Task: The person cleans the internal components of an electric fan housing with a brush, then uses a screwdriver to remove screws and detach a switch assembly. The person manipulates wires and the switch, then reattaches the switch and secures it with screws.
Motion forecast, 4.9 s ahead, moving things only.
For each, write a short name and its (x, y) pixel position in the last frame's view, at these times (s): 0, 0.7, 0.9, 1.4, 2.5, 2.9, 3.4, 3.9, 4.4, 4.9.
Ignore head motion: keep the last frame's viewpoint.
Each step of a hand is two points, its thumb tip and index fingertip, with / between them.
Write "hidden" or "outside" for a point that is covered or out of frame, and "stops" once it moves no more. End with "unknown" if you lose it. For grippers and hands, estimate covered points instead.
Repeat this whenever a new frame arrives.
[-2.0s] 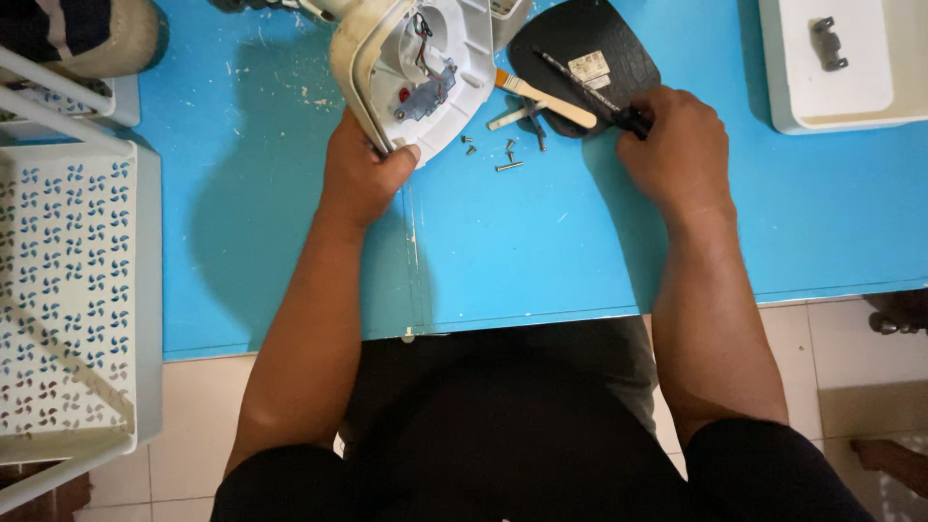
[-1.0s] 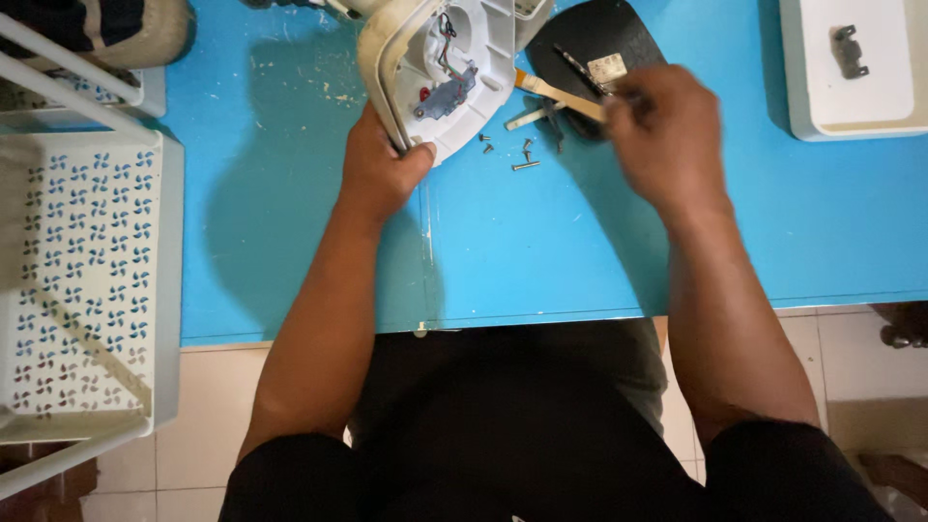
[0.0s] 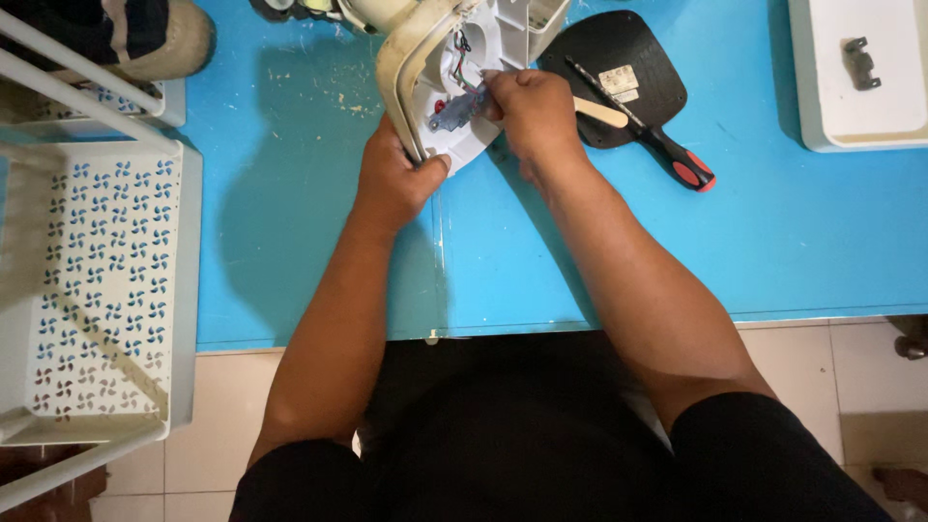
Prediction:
white electric fan base housing: (454, 83) (456, 83) (456, 82) (456, 83) (453, 84) (453, 81) (450, 97) (453, 102) (457, 97) (457, 90)
right hand: (489, 77)/(493, 109) (494, 68)/(491, 102) (492, 69)/(492, 103) (496, 69)/(492, 107) (494, 73)/(494, 104) (512, 64)/(514, 94) (521, 190)/(536, 185) (522, 191)/(532, 189) (511, 204)/(524, 199) (601, 155)/(615, 146)

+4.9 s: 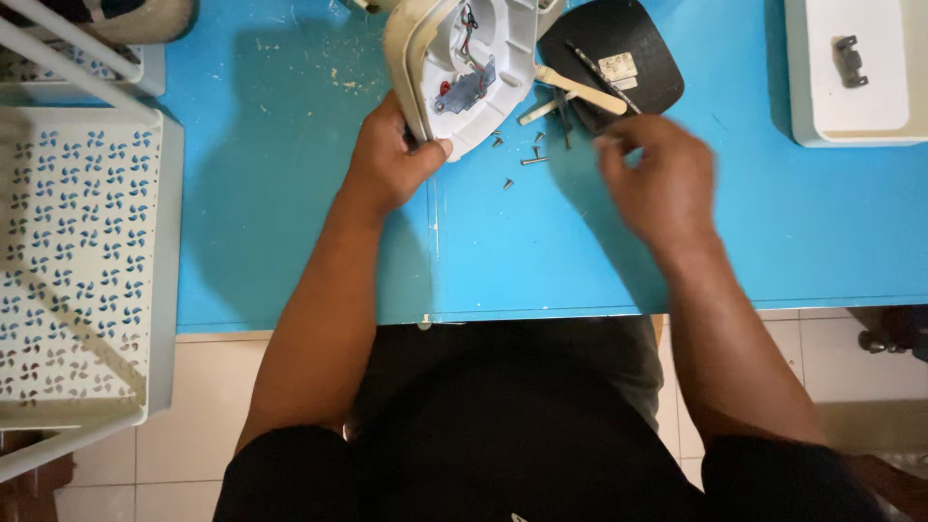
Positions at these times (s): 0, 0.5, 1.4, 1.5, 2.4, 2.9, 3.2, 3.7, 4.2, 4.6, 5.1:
screwdriver with black and red handle: (635, 110) (640, 119) (696, 102) (655, 126) (552, 165) (552, 164) (547, 172) (544, 171) (547, 168) stops
right hand: (602, 144)/(617, 135) (659, 163)/(680, 140) (710, 150)/(713, 138) (690, 165)/(683, 149) (597, 198)/(591, 177) (592, 187)/(590, 185) (576, 199)/(588, 189) (569, 193)/(574, 187) (563, 194)/(573, 170) (569, 191)/(584, 175) (570, 184)/(587, 174)

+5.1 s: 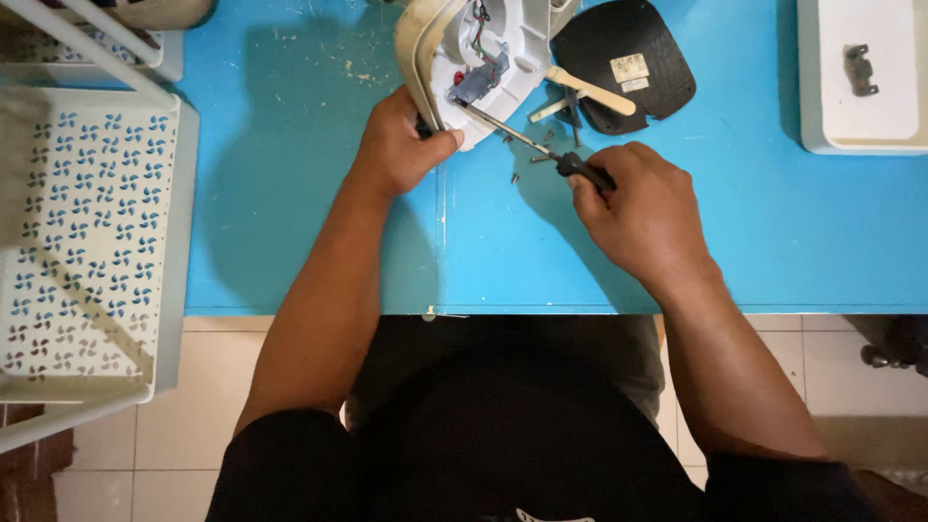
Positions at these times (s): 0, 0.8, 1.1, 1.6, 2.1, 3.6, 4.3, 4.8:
right hand: (578, 180)/(594, 171) (565, 194)/(586, 166) (573, 185)/(592, 171) (572, 189)/(593, 174) (571, 188)/(590, 168) (562, 183)/(579, 174) stops

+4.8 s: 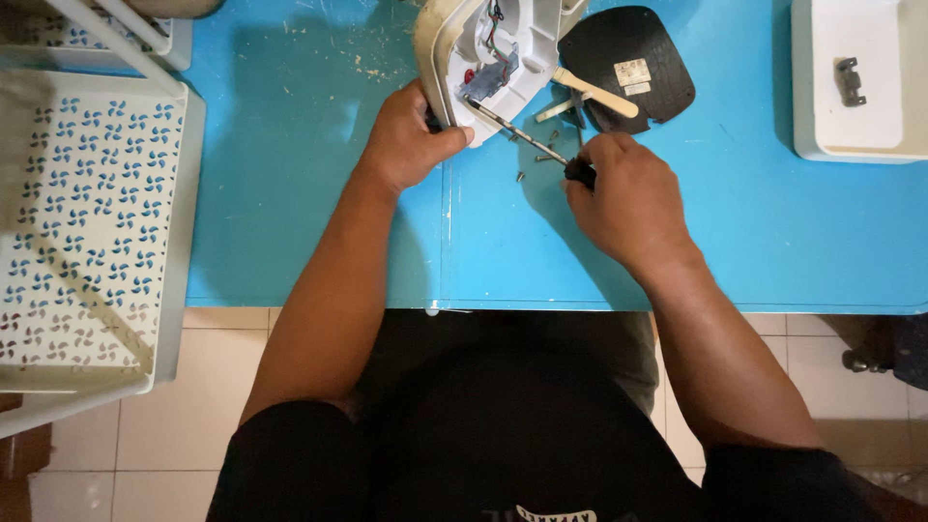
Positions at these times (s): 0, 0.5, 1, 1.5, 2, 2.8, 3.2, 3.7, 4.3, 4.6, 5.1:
screwdriver with black and red handle: (564, 162) (560, 168) (553, 170) (567, 172) (563, 172) (567, 166) (560, 169) (569, 170) (644, 173) (658, 161) (666, 156)
left hand: (482, 124)/(475, 81) (482, 124)/(476, 81) (476, 132)/(469, 92) (475, 132)/(469, 92) (472, 135)/(463, 96) (474, 133)/(466, 92) (480, 125)/(473, 84) (475, 134)/(467, 95) (478, 133)/(464, 70) (485, 131)/(476, 71) (488, 130)/(477, 69)
right hand: (568, 184)/(584, 167) (566, 191)/(579, 179) (556, 192)/(576, 171) (583, 199)/(589, 170) (580, 198)/(584, 171) (569, 190)/(589, 151) (560, 194)/(587, 168) (572, 192)/(583, 174) (662, 191)/(656, 167) (684, 173)/(670, 153) (681, 158)/(675, 133)

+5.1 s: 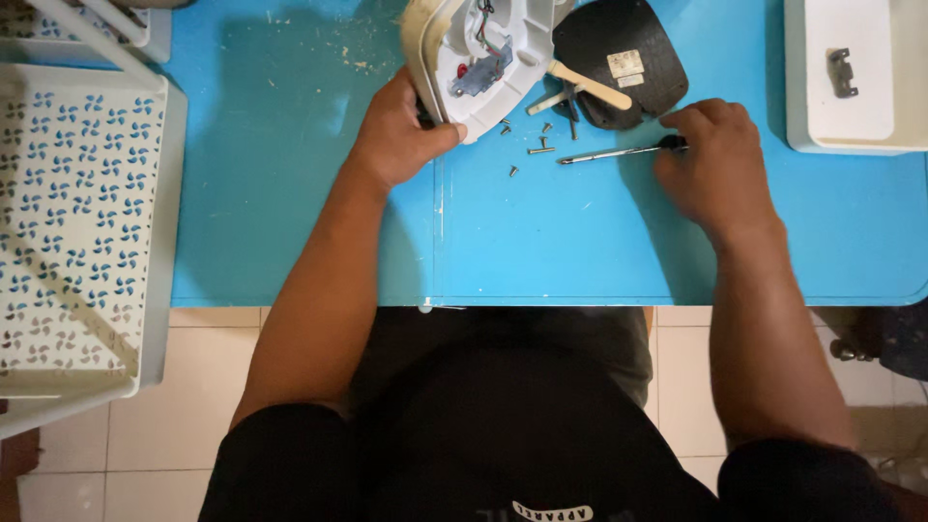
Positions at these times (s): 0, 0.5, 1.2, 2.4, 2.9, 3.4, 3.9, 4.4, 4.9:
left hand: (473, 123)/(460, 59) (465, 132)/(452, 67) (459, 137)/(453, 77) (465, 136)/(457, 81) (464, 137)/(457, 84) (465, 137)/(458, 87) (463, 132)/(459, 84) (469, 131)/(455, 85) (465, 138)/(451, 90)
right hand: (671, 149)/(665, 123) (468, 117)/(475, 129) (453, 93)/(457, 123) (461, 93)/(457, 123) (462, 88)/(463, 127) (466, 89)/(463, 125) (463, 88)/(461, 119) (618, 137)/(616, 114) (663, 155)/(654, 127)

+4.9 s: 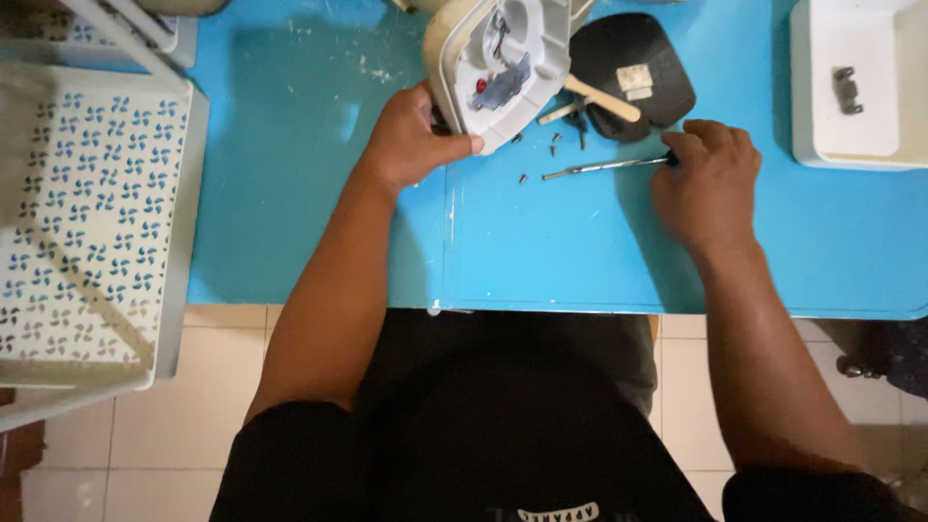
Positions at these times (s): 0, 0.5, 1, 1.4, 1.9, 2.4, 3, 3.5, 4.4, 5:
screwdriver with black and red handle: (654, 161) (667, 162) (659, 159) (661, 160) (694, 174) (694, 174) (694, 174) (694, 174) (682, 173) (595, 178)
long metal screw: (554, 175) (572, 164) (564, 158) (560, 161) (557, 163) (560, 158) (563, 172) stops
left hand: (482, 144)/(470, 98) (476, 145)/(466, 100) (479, 144)/(469, 104) (481, 142)/(476, 94) (524, 131)/(519, 68) (503, 141)/(495, 86) (505, 139)/(496, 87) (508, 140)/(499, 87) (481, 145)/(474, 96) (477, 145)/(466, 102)
right hand: (673, 167)/(665, 140) (685, 168)/(675, 164) (675, 169)/(664, 158) (672, 171)/(662, 156) (604, 174)/(598, 152) (579, 164)/(568, 156) (586, 173)/(566, 161) (597, 173)/(584, 156) (707, 194)/(710, 173) (620, 208)/(628, 193)

